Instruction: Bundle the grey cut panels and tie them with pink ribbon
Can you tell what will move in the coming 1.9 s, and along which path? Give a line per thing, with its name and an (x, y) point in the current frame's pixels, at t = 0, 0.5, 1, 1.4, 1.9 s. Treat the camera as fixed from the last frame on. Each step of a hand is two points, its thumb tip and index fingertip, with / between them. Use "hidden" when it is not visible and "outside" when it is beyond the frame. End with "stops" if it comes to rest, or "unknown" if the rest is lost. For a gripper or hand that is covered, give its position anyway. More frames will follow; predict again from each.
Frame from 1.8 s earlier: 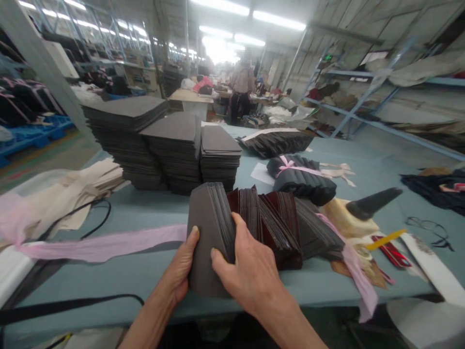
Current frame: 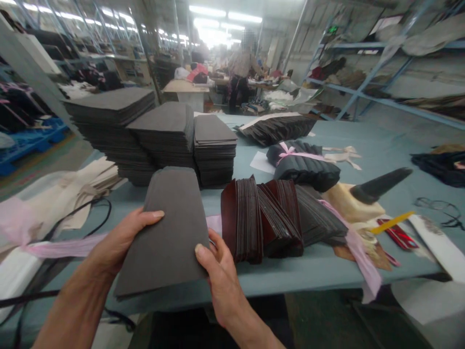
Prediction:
stack of grey panels with dark red backs: (167, 233) (198, 224) (208, 222) (214, 219) (220, 220)
right hand: (200, 247)/(204, 230) (215, 245)/(203, 244) unknown

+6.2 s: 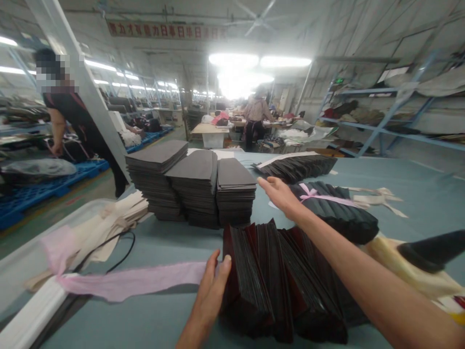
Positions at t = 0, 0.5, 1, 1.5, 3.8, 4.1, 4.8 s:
left hand: (222, 257)/(219, 250) (221, 214)/(217, 204) (221, 210)/(219, 199) (221, 210)/(219, 197) (223, 210)/(226, 203) (221, 207)/(222, 206) (213, 189)/(226, 203)
right hand: (258, 179)/(265, 180) (247, 171)/(251, 177) (243, 176)/(246, 180) (243, 176)/(245, 183) (253, 177)/(256, 186) (247, 180)/(249, 188) (246, 182)/(247, 191)

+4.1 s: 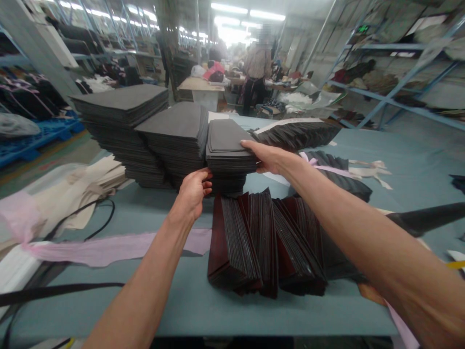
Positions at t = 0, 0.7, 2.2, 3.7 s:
stack of grey panels with dark red backs: (230, 145) (230, 147) (233, 153) (249, 146)
left hand: (209, 175)/(210, 173) (199, 153)/(215, 169) (219, 148)/(217, 167) (224, 149)/(226, 158)
right hand: (241, 143)/(243, 154) (240, 146)/(240, 156) (242, 148)/(241, 155) (275, 118)/(255, 135)

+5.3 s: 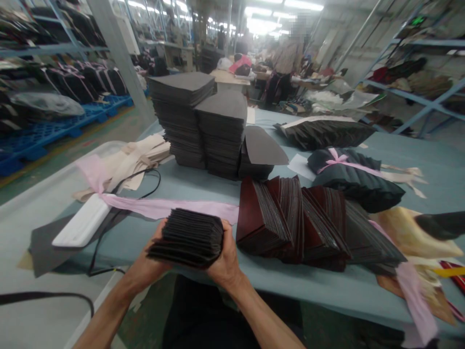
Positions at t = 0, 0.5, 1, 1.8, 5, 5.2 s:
stack of grey panels with dark red backs: (189, 238) (187, 223) (195, 221) (193, 216) (213, 230) (227, 225)
left hand: (184, 244)/(189, 228) (183, 244)/(187, 234) (189, 246)/(186, 240) (194, 243)/(186, 235) (207, 212)/(207, 198) (213, 223)/(214, 202)
right hand: (190, 256)/(213, 224) (188, 257)/(213, 221) (193, 256)/(217, 221) (194, 255)/(216, 220) (235, 195)/(211, 193) (234, 191)/(223, 196)

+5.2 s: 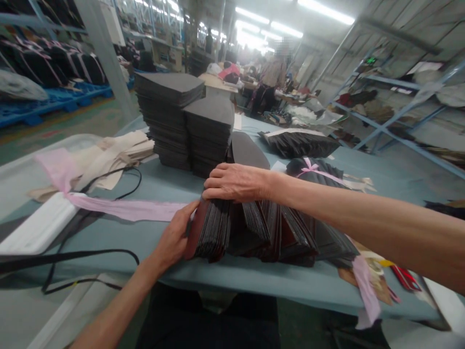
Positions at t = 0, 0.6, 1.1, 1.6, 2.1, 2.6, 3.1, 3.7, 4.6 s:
stack of grey panels with dark red backs: (211, 227) (220, 222) (221, 223) (220, 223) (219, 221) (221, 214) (223, 211) stops
left hand: (196, 226)/(198, 204) (195, 222)/(204, 213) (206, 218)/(208, 208) (206, 220)/(208, 211) (213, 257)/(207, 210) (218, 247)/(208, 211) (216, 242)/(209, 210) (221, 245)/(213, 208) (195, 224)/(198, 205)
right hand: (219, 193)/(208, 197) (218, 198)/(214, 200) (220, 196)/(216, 198) (219, 197)/(216, 200) (220, 198)/(218, 200) (234, 187)/(222, 188) (251, 158)/(246, 157) (267, 177)/(259, 176) (269, 155)/(272, 159)

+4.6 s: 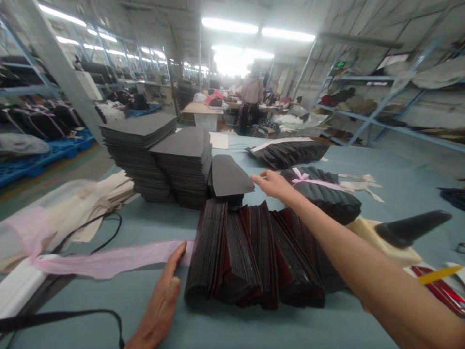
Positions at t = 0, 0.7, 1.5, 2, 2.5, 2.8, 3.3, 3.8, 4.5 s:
small stack of rounded grey panels: (230, 178) (228, 177) (231, 171) (233, 171) (233, 171) (233, 170) (234, 171) (232, 170) (249, 166)
left hand: (175, 276)/(182, 247) (201, 207)/(201, 202) (230, 191)/(234, 178) (228, 190)/(234, 173) (229, 189)/(234, 174) (229, 189)/(234, 173) (228, 189)/(235, 173) (230, 187)/(234, 172) (222, 164)/(222, 170)
right hand: (252, 177)/(257, 179) (247, 177)/(251, 187) (249, 170)/(250, 181) unknown

